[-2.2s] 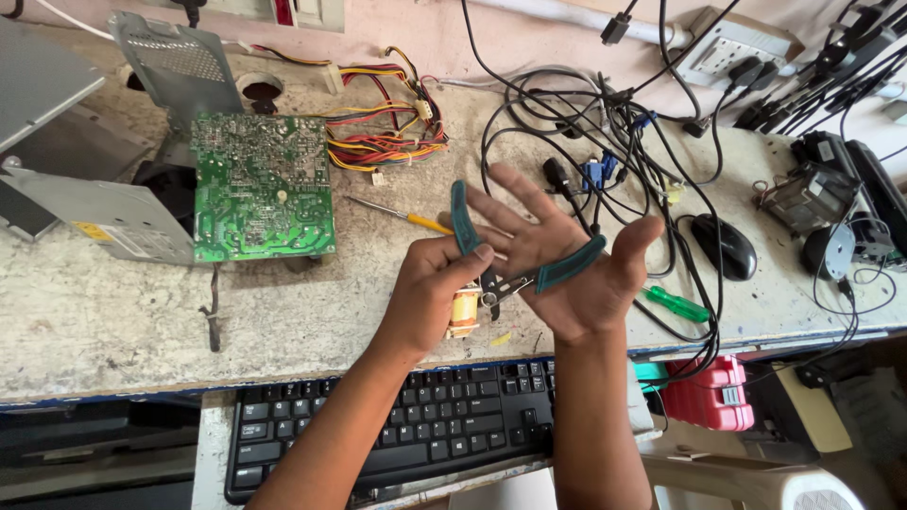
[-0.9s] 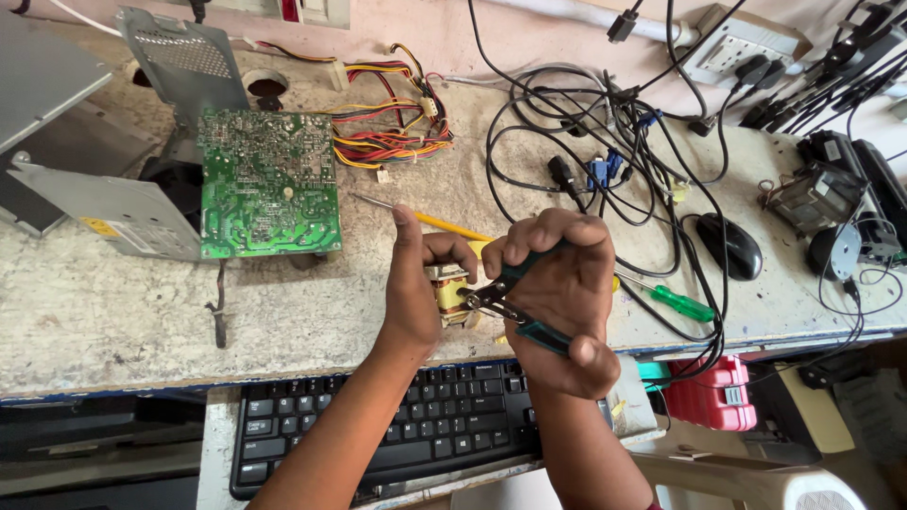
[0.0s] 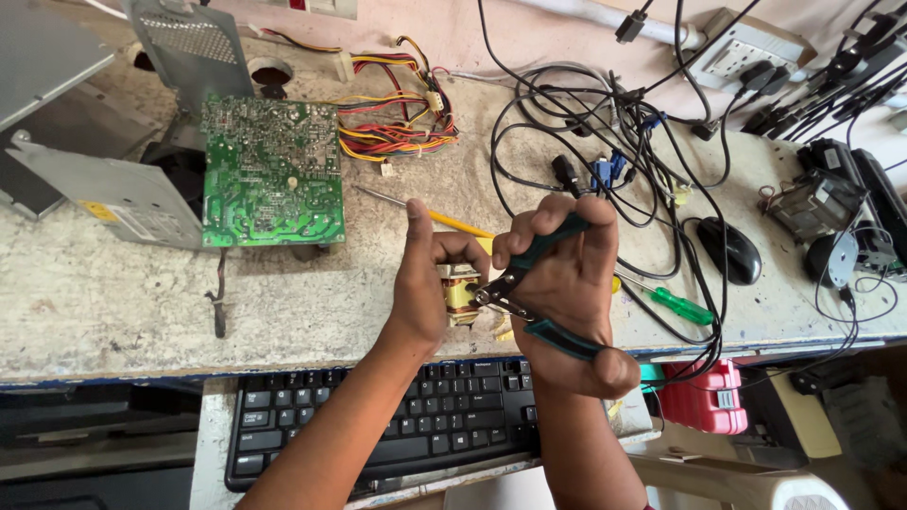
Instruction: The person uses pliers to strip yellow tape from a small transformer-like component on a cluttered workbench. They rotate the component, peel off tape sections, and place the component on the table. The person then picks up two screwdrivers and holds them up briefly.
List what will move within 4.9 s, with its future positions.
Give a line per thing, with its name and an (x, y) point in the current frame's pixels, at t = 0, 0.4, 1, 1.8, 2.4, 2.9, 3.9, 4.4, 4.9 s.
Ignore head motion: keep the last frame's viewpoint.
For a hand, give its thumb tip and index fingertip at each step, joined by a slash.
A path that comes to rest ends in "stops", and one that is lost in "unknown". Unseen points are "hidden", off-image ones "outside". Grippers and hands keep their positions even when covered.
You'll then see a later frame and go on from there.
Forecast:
teal-handled cutting pliers: (519, 293) (512, 301) (523, 297) (527, 294) (526, 299) (519, 313) (508, 242) (544, 214) (508, 234)
small transformer with yellow tape and copper winding: (461, 293) (463, 292) (473, 299) (459, 290) (465, 294) (457, 297) (442, 242) (487, 219) (455, 231)
left hand: (407, 208)/(479, 279) (408, 204)/(480, 271) (430, 214)/(489, 290) (402, 208)/(478, 278) (407, 208)/(485, 279) (401, 209)/(474, 271) (401, 206)/(415, 210) (494, 252)/(472, 181) (413, 231)/(453, 183)
right hand: (603, 365)/(584, 212) (563, 392)/(574, 217) (564, 358)/(595, 235) (603, 320)/(602, 244) (644, 388)/(586, 202) (607, 394)/(548, 298) (452, 281)/(475, 228) (516, 237)/(504, 203) (511, 257)/(468, 219)

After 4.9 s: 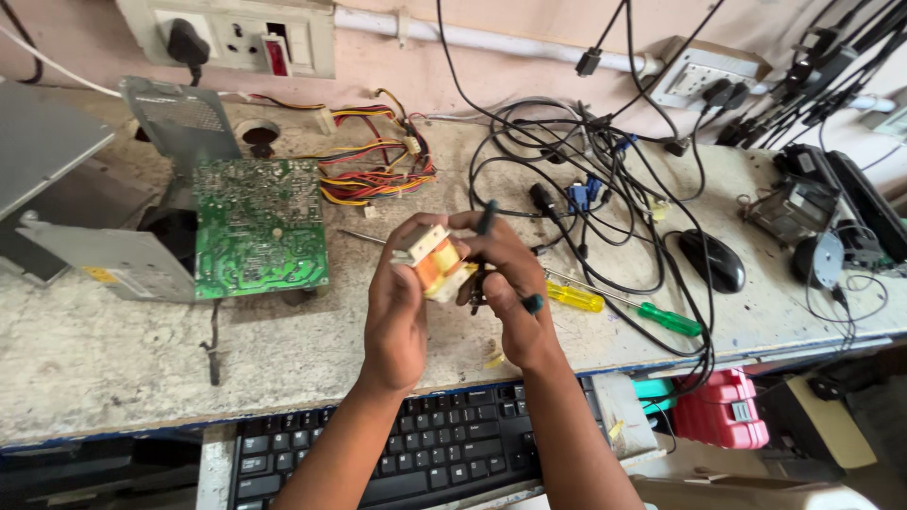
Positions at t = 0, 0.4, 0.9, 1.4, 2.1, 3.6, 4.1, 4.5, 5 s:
teal-handled cutting pliers: (489, 262) (536, 301) (523, 308) (533, 310) (551, 318) (514, 322) (530, 319) (520, 309) (516, 317)
small transformer with yellow tape and copper winding: (438, 264) (445, 285) (458, 305) (466, 306) (456, 298) (452, 300) (448, 296) (452, 293) (457, 294)
left hand: (396, 267)/(434, 218) (396, 250)/(464, 254) (423, 263)/(485, 274) (435, 264)/(488, 286) (424, 257)/(471, 269) (387, 271)/(473, 281) (384, 259)/(464, 274) (391, 261)/(468, 273) (405, 258)/(475, 280)
right hand: (492, 284)/(452, 250) (622, 373)/(615, 209) (628, 368)/(603, 227) (651, 300)/(587, 270) (680, 328)/(617, 260) (592, 398)/(570, 242) (621, 332)/(564, 284) (628, 387)/(566, 225) (610, 424)/(552, 265)

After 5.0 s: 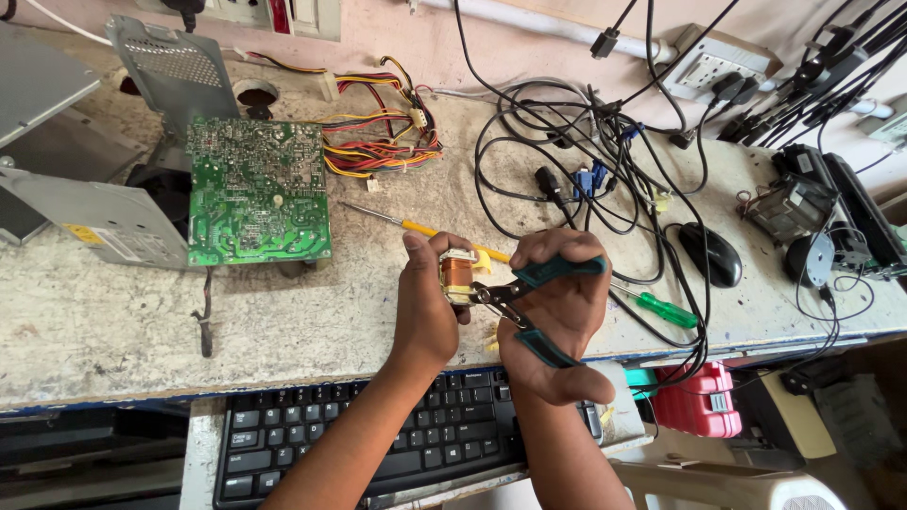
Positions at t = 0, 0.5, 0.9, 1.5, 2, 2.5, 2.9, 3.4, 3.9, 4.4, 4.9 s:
teal-handled cutting pliers: (520, 302) (518, 298) (516, 300) (518, 301) (519, 300) (512, 301) (505, 308) (498, 312) (522, 314) (514, 305) (509, 307)
left hand: (407, 236)/(474, 263) (412, 237)/(474, 262) (407, 234)/(471, 258) (413, 235)/(475, 259) (415, 235)/(477, 262) (417, 232)/(478, 260) (419, 231)/(480, 257) (434, 232)/(476, 251) stops
right hand: (612, 412)/(558, 251) (600, 372)/(559, 255) (613, 373)/(562, 264) (602, 416)/(549, 255) (618, 413)/(544, 248) (609, 409)/(539, 242) (552, 254)/(544, 260) (537, 380)/(545, 271) (638, 392)/(555, 284) (611, 403)/(544, 248) (585, 346)/(542, 248)

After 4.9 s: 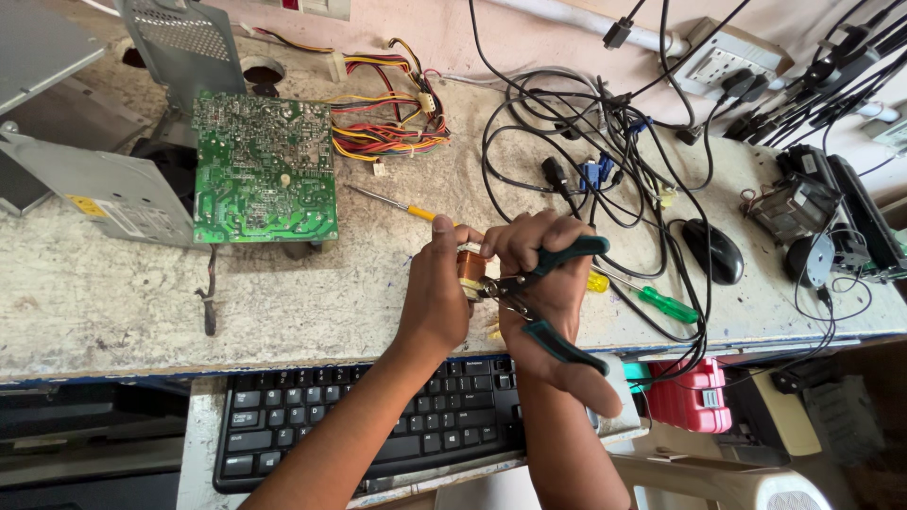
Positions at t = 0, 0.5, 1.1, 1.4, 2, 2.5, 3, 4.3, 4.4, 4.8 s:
teal-handled cutting pliers: (522, 293) (564, 309) (514, 247) (523, 236) stops
small transformer with yellow tape and copper winding: (472, 271) (460, 263) (431, 251) (417, 245) (427, 250) (427, 252) (422, 253) (404, 259) stops
left hand: (437, 221)/(483, 251) (415, 213)/(479, 247) (378, 206)/(449, 229) (361, 192)/(441, 232) (384, 194)/(443, 237) (394, 193)/(441, 244) (366, 186)/(449, 224) (328, 183)/(431, 241) (319, 185)/(423, 239) (320, 207)/(424, 238)
right hand: (590, 337)/(548, 239) (692, 294)/(578, 298) (458, 243)/(529, 162) (436, 323)/(466, 192) (446, 269)/(457, 263) (450, 271)/(448, 261) (448, 269)/(457, 263) (444, 285)/(438, 283) (434, 297)/(435, 289) (420, 276)/(431, 258)

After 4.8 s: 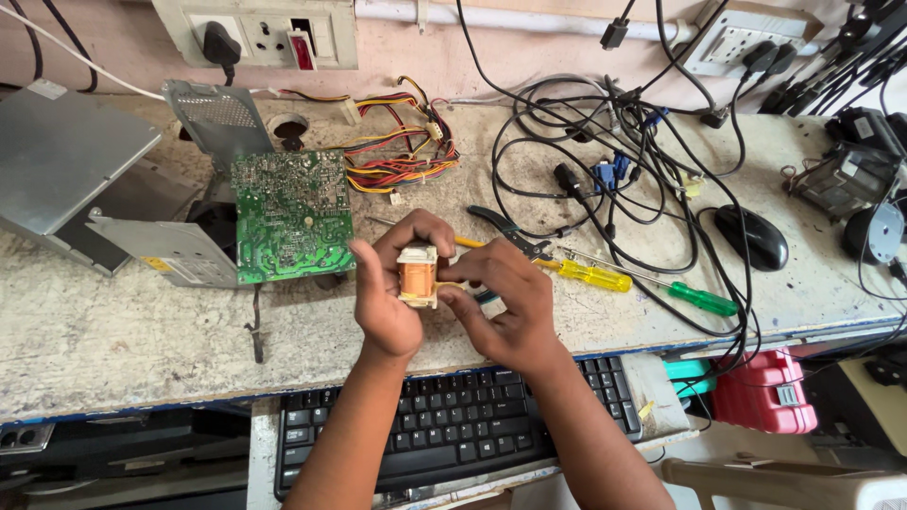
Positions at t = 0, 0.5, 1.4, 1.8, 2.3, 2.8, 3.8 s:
small transformer with yellow tape and copper winding: (418, 276) (416, 290) (435, 273) (440, 281) (455, 291) (457, 288) (434, 271)
left hand: (341, 240)/(441, 255) (386, 254)/(423, 271) (394, 213)/(461, 245) (397, 224)/(457, 260) (422, 256)/(459, 264) (416, 253)/(458, 262) (364, 241)/(439, 242)
right hand: (442, 292)/(449, 274) (449, 279)/(452, 281) (462, 281)/(462, 259) (462, 283)/(465, 275) (474, 271)/(479, 273) (511, 235)/(506, 236) (466, 295)/(464, 278)

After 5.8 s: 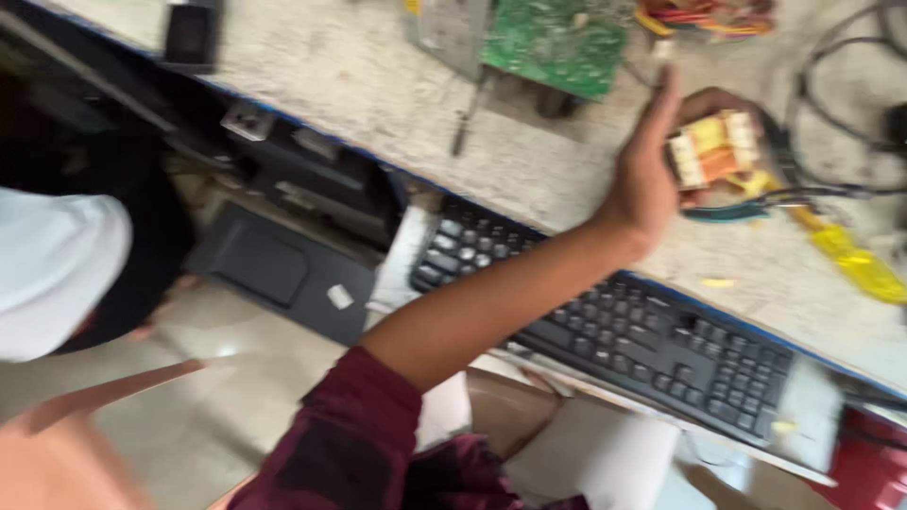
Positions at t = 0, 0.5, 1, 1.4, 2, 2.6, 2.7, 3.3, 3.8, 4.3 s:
small transformer with yellow tape and copper winding: (711, 150) (715, 148) (669, 154) (652, 160) (648, 163) (681, 196) (688, 193) (701, 185) (700, 184) (689, 179)
left hand: (663, 72)/(749, 112) (673, 71)/(757, 129) (630, 73)/(707, 133) (619, 77)/(686, 137) (641, 85)/(673, 146) (686, 158)/(692, 173) (714, 179)/(702, 169) (744, 257)/(750, 138) (740, 276)/(759, 132) (749, 261)/(746, 142)

